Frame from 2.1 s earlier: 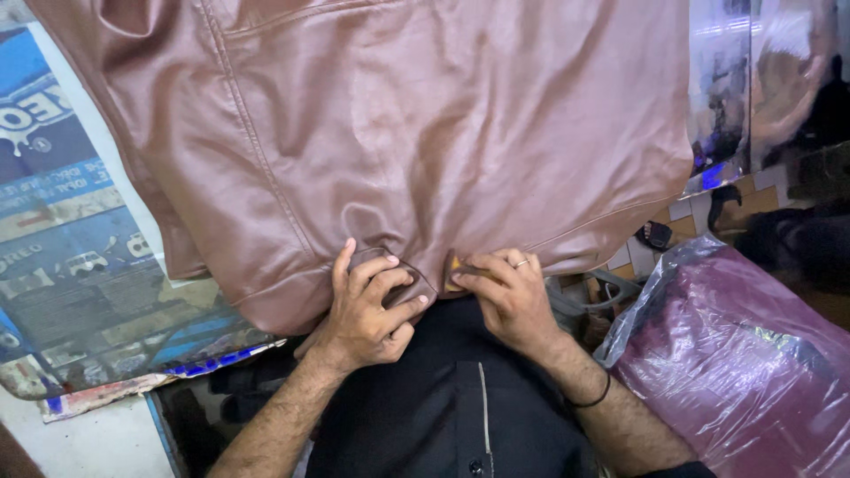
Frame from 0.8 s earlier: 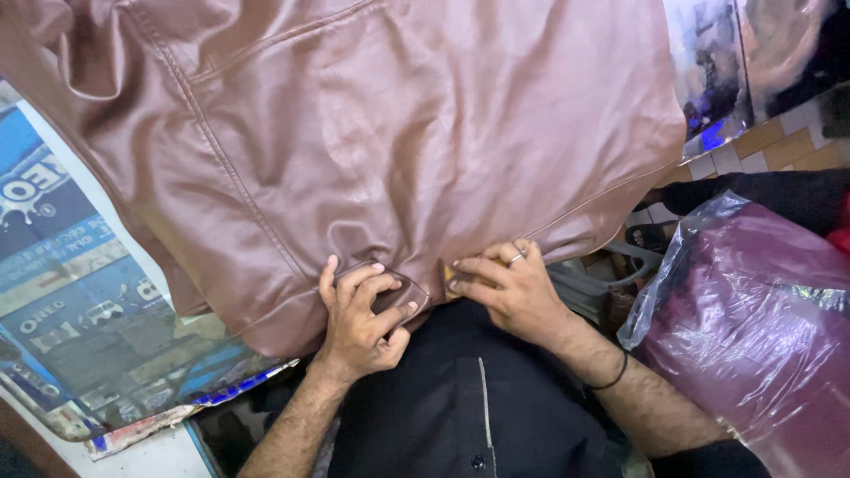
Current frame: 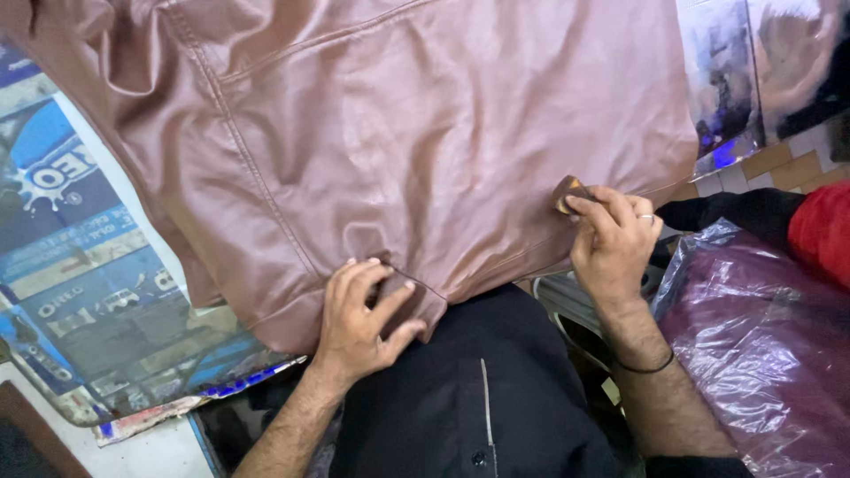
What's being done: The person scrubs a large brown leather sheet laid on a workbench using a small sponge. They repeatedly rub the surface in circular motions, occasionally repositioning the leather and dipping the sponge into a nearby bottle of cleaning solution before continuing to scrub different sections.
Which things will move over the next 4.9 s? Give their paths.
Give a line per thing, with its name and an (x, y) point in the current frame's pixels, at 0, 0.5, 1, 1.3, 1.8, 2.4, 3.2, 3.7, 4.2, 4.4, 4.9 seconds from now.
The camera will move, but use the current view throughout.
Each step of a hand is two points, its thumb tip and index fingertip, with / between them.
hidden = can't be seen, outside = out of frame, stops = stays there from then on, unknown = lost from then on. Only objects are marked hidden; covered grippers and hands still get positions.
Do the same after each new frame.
brown leather jacket: (398, 133) (401, 134) (396, 132) (387, 134) (387, 133) (392, 140) (398, 137) (401, 135) (396, 136) (401, 137) (423, 127)
small brown-stained yellow sponge: (570, 198) (545, 198) (449, 229) (444, 251) (497, 191) (414, 202) (442, 222) (409, 251) (439, 215) (426, 276) (413, 284)
left hand: (418, 323)/(407, 290) (368, 250)/(337, 216) (345, 258)/(331, 232) (344, 259)/(334, 235) (344, 259)/(344, 240) (347, 262)/(350, 239) (387, 293)/(341, 234) (381, 294)/(338, 234) (439, 327)/(422, 304) (432, 321)/(425, 309) (427, 324)/(423, 313)
right hand: (570, 218)/(561, 205) (549, 219)/(553, 198) (483, 217)/(467, 218) (474, 243)/(456, 246) (498, 206)/(487, 208) (429, 223)/(415, 225) (452, 248)/(433, 238) (427, 256)/(408, 254) (466, 222)/(442, 213) (455, 275)/(433, 272) (440, 283)/(420, 274)

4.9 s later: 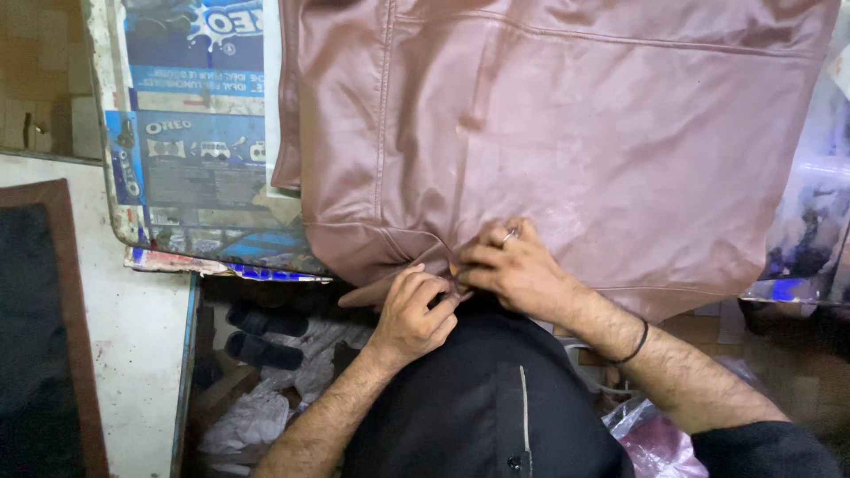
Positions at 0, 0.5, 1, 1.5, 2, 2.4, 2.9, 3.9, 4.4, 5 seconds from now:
brown leather jacket: (538, 133) (517, 137) (507, 140) (497, 136) (497, 130) (501, 134) (528, 139) (526, 131) (512, 131) (505, 137)
small brown-stained yellow sponge: (456, 268) (527, 288) (536, 268) (558, 286) (546, 230) (564, 209) (459, 220) (535, 201) (566, 140) (497, 258)
left hand: (451, 311)/(454, 298) (446, 312)/(452, 302) (445, 319)/(452, 309) (446, 323)/(453, 310) (444, 327)/(452, 311) (433, 281)/(433, 263) (418, 245)/(410, 204) (417, 250)/(401, 194) (417, 248)/(401, 197) (419, 246)/(407, 198)
right hand: (481, 279)/(467, 263) (554, 302)/(536, 288) (546, 282)/(541, 273) (569, 296)/(556, 291) (564, 240)/(551, 235) (584, 226)/(567, 216) (495, 223)/(475, 218) (564, 217)/(545, 204) (578, 161)/(572, 144) (518, 280)/(508, 266)

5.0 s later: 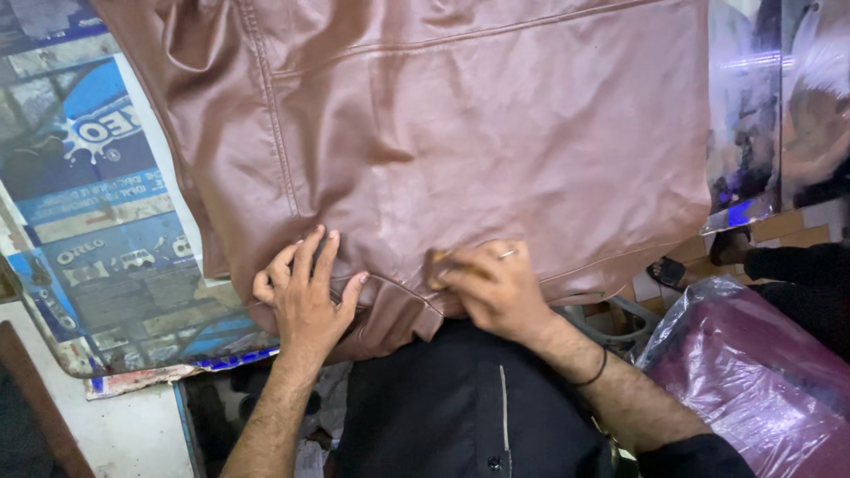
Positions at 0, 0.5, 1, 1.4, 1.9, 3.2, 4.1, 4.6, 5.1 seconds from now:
brown leather jacket: (432, 139) (470, 114) outside stops
small brown-stained yellow sponge: (437, 268) (546, 239) outside outside outside (831, 189) (822, 166) stops
plastic bottle of brown liquid: hidden outside outside outside outside outside outside (823, 1) outside
left hand: (361, 279)/(333, 237) (378, 276)/(352, 237) (376, 235)/(358, 220) (385, 232)/(363, 211) (412, 183)/(391, 166) outside outside (817, 40)/outside (790, 27)/outside
right hand: (464, 284)/(449, 274) (554, 259)/(550, 247) (843, 149)/outside outside outside (811, 198)/(842, 196) (803, 181)/(835, 179) stops

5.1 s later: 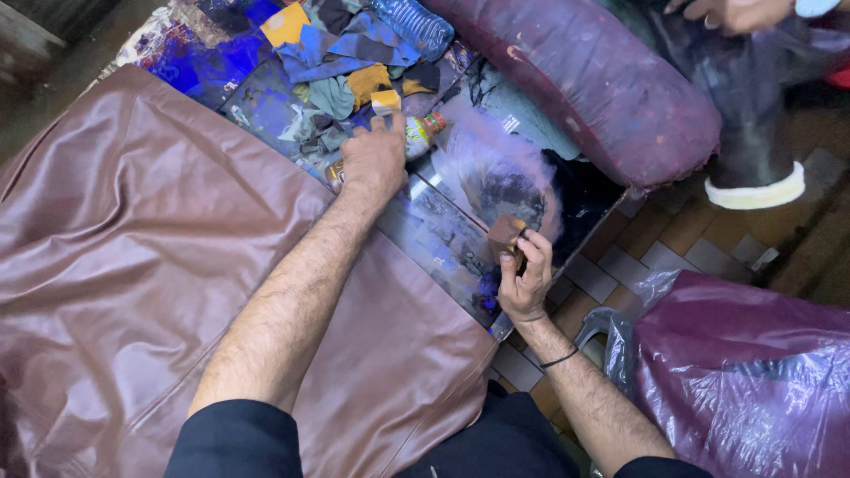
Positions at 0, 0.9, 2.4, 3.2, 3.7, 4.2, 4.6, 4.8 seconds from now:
small brown-stained yellow sponge: (506, 235) (502, 238) (500, 237) (501, 239) (529, 230) (497, 145) (518, 186) (521, 218)
plastic bottle of brown liquid: (392, 146) (385, 148) (386, 141) (388, 137) (403, 152) (428, 152) (381, 95) (376, 65)
left hand: (397, 175)/(393, 118) (392, 150)/(394, 111) (397, 137)/(401, 105) (402, 134)/(407, 99) (409, 159)/(412, 112) (427, 183)/(425, 122) (408, 106)/(363, 79) (401, 58)/(349, 53)
right hand: (506, 252)/(521, 239) (502, 255)/(517, 242) (500, 256)/(513, 243) (501, 258)/(513, 244) (527, 242)/(545, 224) (512, 130)/(494, 119) (537, 173)/(521, 161) (540, 205)/(528, 190)

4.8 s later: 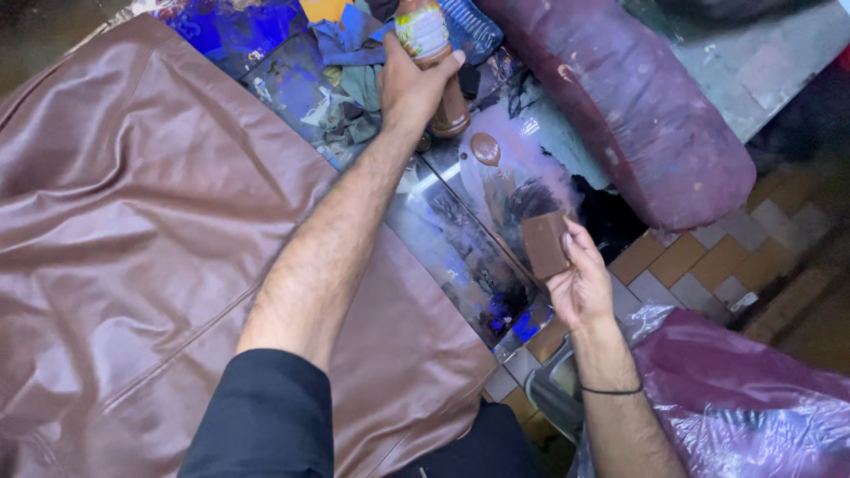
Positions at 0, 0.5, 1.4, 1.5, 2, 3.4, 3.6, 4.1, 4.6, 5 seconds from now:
brown leather jacket: (166, 266) (166, 266) (166, 266) (166, 266) (146, 403) (145, 357) (125, 362) (130, 359) (117, 366) (123, 351)
small brown-stained yellow sponge: (547, 244) (543, 199) (542, 210) (556, 204) (544, 200) (158, 402) (122, 402) (96, 414) (109, 437) (88, 392)
plastic bottle of brown liquid: (432, 60) (439, 51) (357, 4) stops
left hand: (461, 58)/(406, 41) (461, 63)/(395, 42) (166, 432)/(135, 430) (152, 476)/(126, 477) outside (66, 451)/(37, 442) (29, 472)/(17, 463) (37, 466)/(22, 456) (14, 476)/(5, 467) (38, 465)/(30, 455)
right hand: (570, 236)/(559, 217) (540, 211)/(549, 185) (553, 223)/(549, 208) (561, 214)/(556, 204) (544, 211)/(542, 189) (173, 409)/(157, 393) (147, 408)/(116, 405) (125, 422)/(92, 426) (120, 423)/(103, 430) (112, 404)/(93, 410)

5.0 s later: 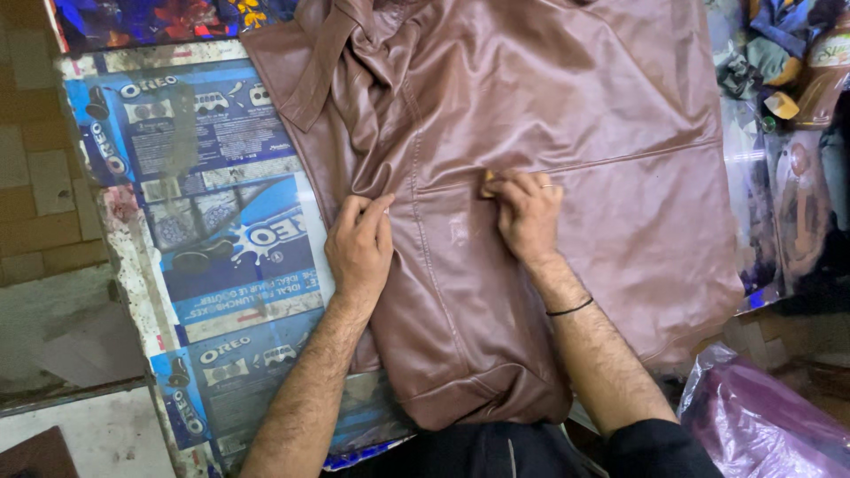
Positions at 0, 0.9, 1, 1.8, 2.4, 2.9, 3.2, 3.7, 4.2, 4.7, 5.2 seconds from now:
brown leather jacket: (518, 173) (517, 175) (517, 175) (516, 174) (521, 173) (536, 166) (544, 159) (553, 169) (546, 177) (541, 171) (537, 176)
small brown-stained yellow sponge: (487, 183) (468, 213) (491, 193) (439, 202) (461, 203) (423, 223) (413, 202) (432, 230) (418, 218) (420, 229) (431, 264)
left hand: (384, 212)/(389, 198) (421, 248)/(414, 186) (420, 250)/(412, 186) (420, 255)/(406, 187) (420, 256)/(404, 188) (413, 252)/(392, 188) (413, 250)/(391, 188) (454, 295)/(416, 251) (450, 303)/(414, 264) (450, 313)/(404, 275) (449, 315)/(404, 277)
right hand: (491, 207)/(476, 201) (497, 219)/(482, 211) (499, 210)/(487, 202) (462, 207)/(445, 200) (473, 219)/(453, 210) (443, 225)/(423, 217) (437, 213)/(417, 205) (457, 226)/(435, 221) (438, 220)/(422, 214) (437, 246)/(421, 241) (446, 261)/(428, 255)

